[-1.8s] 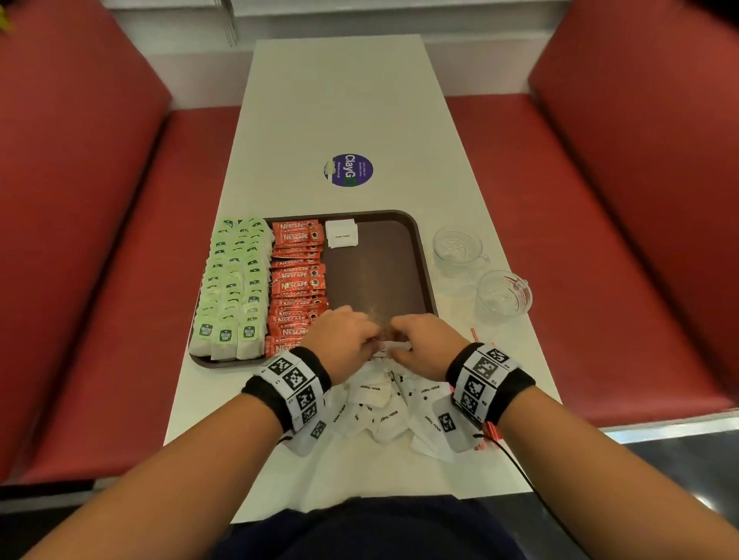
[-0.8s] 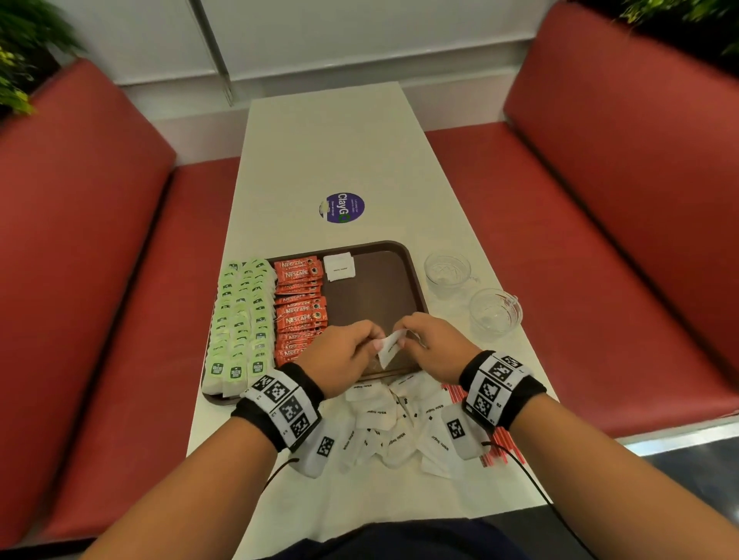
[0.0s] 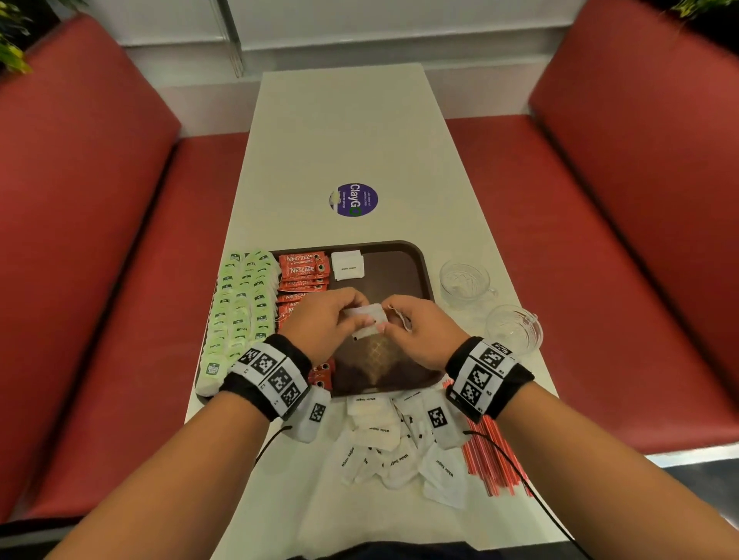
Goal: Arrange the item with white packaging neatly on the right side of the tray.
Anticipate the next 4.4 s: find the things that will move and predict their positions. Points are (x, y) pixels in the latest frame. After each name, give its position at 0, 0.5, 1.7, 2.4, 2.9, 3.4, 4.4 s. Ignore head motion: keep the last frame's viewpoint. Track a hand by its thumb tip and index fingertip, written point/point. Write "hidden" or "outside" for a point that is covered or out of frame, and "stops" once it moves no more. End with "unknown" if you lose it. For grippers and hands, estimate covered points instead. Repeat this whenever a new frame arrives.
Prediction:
white sugar packet: (367, 320) (348, 272) hidden hidden hidden hidden hidden
white sugar packet: (402, 318) (406, 316) (386, 304) (352, 283) (363, 289) (354, 282) (354, 282)
white sugar packet: hidden hidden hidden hidden hidden (419, 408) (421, 374)
left hand: (369, 319)/(368, 313) (343, 280)/(334, 264) (376, 290)/(375, 288) (338, 267)/(341, 260) (372, 294)/(375, 289) (407, 409)/(414, 395) (411, 375)/(408, 370)
right hand: (377, 323)/(377, 322) (405, 304)/(384, 299) (389, 291)/(393, 292) (407, 387)/(403, 381) (418, 382)/(409, 379) (431, 411)/(426, 391) (422, 376)/(427, 376)

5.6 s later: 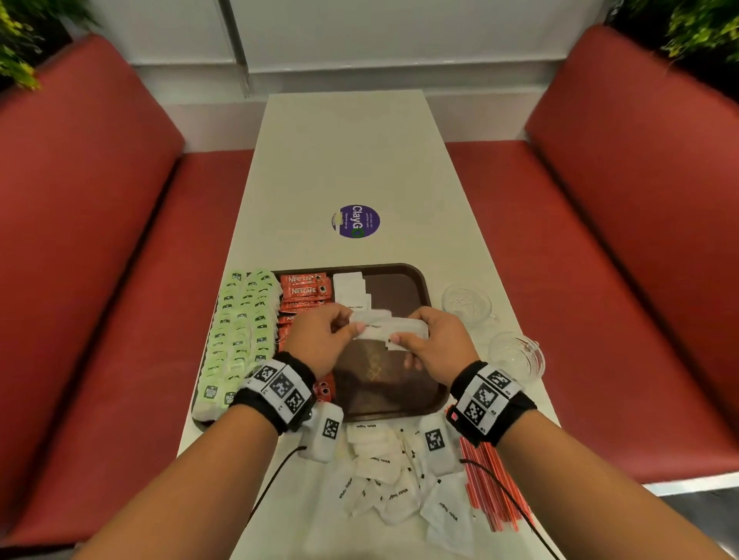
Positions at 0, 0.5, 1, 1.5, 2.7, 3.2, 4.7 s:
white sugar packet: (371, 323) (356, 310) (363, 315) hidden hidden hidden hidden
white sugar packet: (405, 333) (405, 332) (409, 333) (404, 322) (355, 317) (351, 323) (351, 323)
left hand: (361, 324)/(354, 321) (349, 312)/(338, 299) (371, 297)/(358, 287) (398, 301)/(393, 303) (352, 329)/(352, 317) (412, 422)/(410, 414) (383, 384)/(397, 361)
right hand: (392, 336)/(403, 332) (402, 332)/(403, 330) (405, 334)/(404, 332) (403, 320)/(404, 323) (436, 443)/(426, 419) (432, 438)/(431, 440) (414, 392)/(429, 384)

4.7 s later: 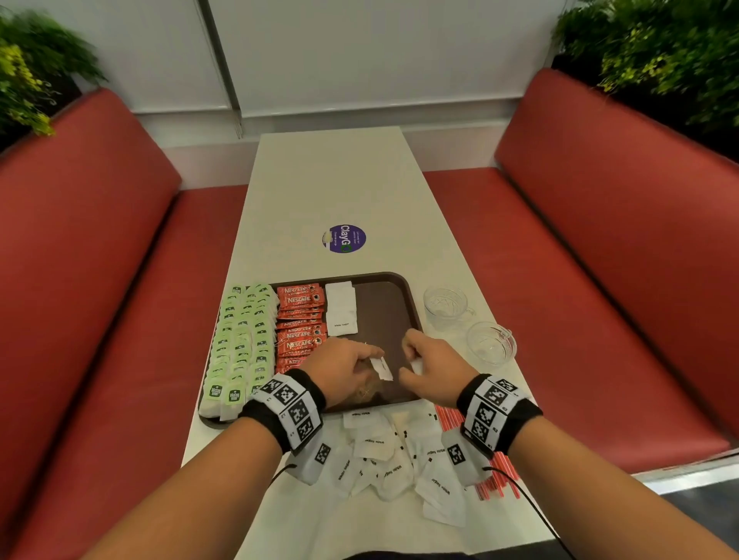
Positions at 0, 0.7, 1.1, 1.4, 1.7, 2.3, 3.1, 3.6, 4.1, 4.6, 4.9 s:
white sugar packet: (381, 367) (365, 347) (340, 331) (345, 327) (347, 328) (354, 327) hidden hidden hidden hidden hidden
white sugar packet: (417, 366) (401, 351) (393, 343) (389, 338) (382, 335) (379, 327) (351, 336) (348, 339) stops
white sugar packet: hidden hidden hidden hidden hidden hidden hidden hidden hidden (414, 406) (402, 392)
left hand: (374, 368)/(385, 349) (357, 348)/(357, 347) (334, 333)/(329, 318) (338, 329)/(329, 313) (341, 332)/(340, 324) (372, 306)/(369, 309) (350, 343)/(347, 334) (376, 364)/(374, 360) (372, 423)/(364, 417) (359, 383)/(375, 387) (355, 378)/(367, 374)
right hand: (401, 372)/(413, 363) (376, 346)/(377, 350) (397, 338)/(383, 338) (394, 338)/(382, 332) (389, 332)/(389, 331) (385, 323)/(387, 324) (412, 416)/(407, 400) (422, 439)/(417, 423) (422, 433)/(420, 427) (418, 408)/(411, 400) (413, 391)/(413, 392)

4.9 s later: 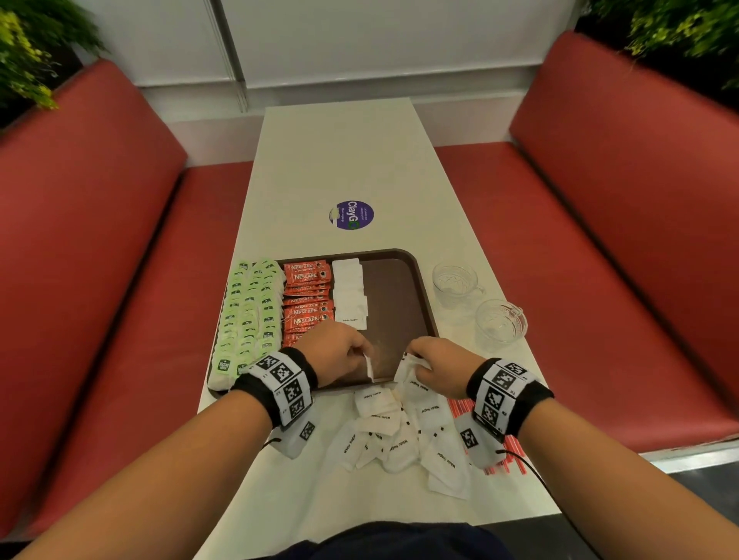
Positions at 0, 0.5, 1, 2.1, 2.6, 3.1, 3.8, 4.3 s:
white sugar packet: (368, 366) (350, 326) (353, 329) (357, 327) hidden hidden hidden hidden
white sugar packet: (409, 368) (399, 350) (406, 345) (386, 310) (355, 334) (359, 332) (357, 331) hidden
white sugar packet: hidden hidden hidden (401, 305) (396, 316) (398, 312) (382, 306) (359, 342)
left hand: (361, 354)/(373, 351) (346, 315)/(346, 317) (354, 320)/(344, 319) (376, 308)/(377, 303) (359, 322)/(360, 322) (354, 342)/(351, 329) (379, 302)/(374, 305) (357, 331)/(353, 329)
right hand: (420, 368)/(420, 369) (411, 338)/(379, 331) (410, 327)/(393, 335) (402, 304)/(392, 285) (399, 307)/(401, 301) (401, 305)/(402, 303) (389, 300)/(395, 310) (405, 319)/(399, 319)

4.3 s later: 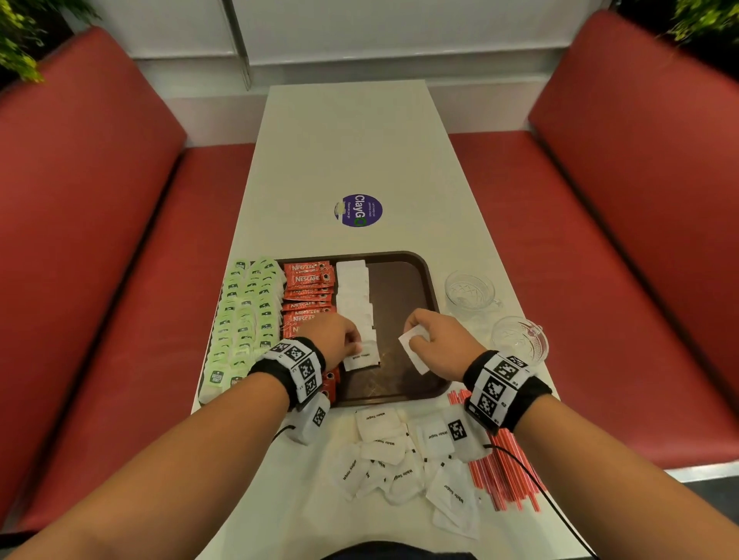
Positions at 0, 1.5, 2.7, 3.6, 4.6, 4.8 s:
white sugar packet: (416, 349) (370, 364) hidden (360, 369) hidden hidden
white sugar packet: hidden hidden (376, 404) (357, 350) (363, 372) (366, 372)
white sugar packet: hidden hidden (409, 420) (406, 385) (410, 365) (403, 361)
left hand: (361, 344)/(357, 341) (373, 372)/(370, 356) (379, 408)/(377, 393) (345, 340)/(344, 347) (358, 363)/(346, 354) (367, 371)/(362, 358)
right hand: (414, 336)/(408, 336) (419, 397)/(413, 392) (391, 441)/(399, 411) (407, 358)/(406, 370) (410, 345)/(404, 352) (412, 351)/(405, 349)

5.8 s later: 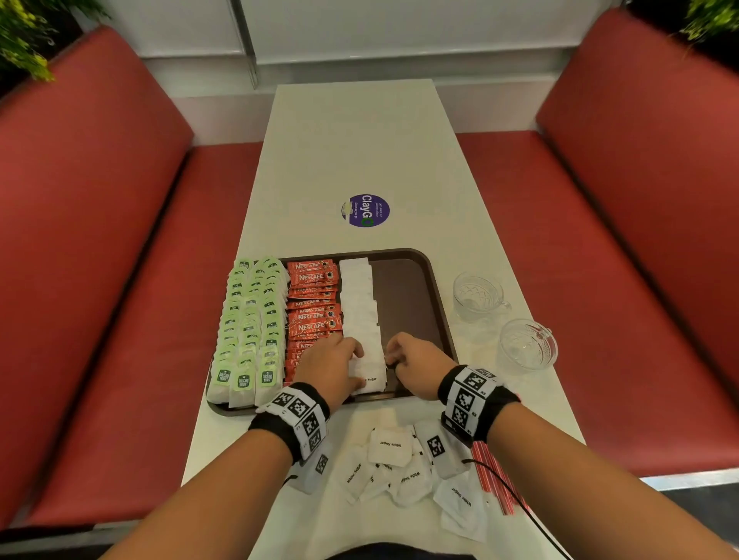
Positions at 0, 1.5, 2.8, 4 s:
white sugar packet: hidden (384, 404) (387, 264) (390, 257)
white sugar packet: hidden (438, 408) (414, 315) (399, 271)
white sugar packet: hidden hidden (417, 316) (422, 285)
left hand: (366, 378)/(361, 355) (387, 409)/(387, 400) (380, 258)/(380, 256) (390, 264)/(390, 268)
right hand: (403, 364)/(389, 353) (445, 416)/(447, 410) (415, 310)/(411, 304) (429, 279)/(431, 273)

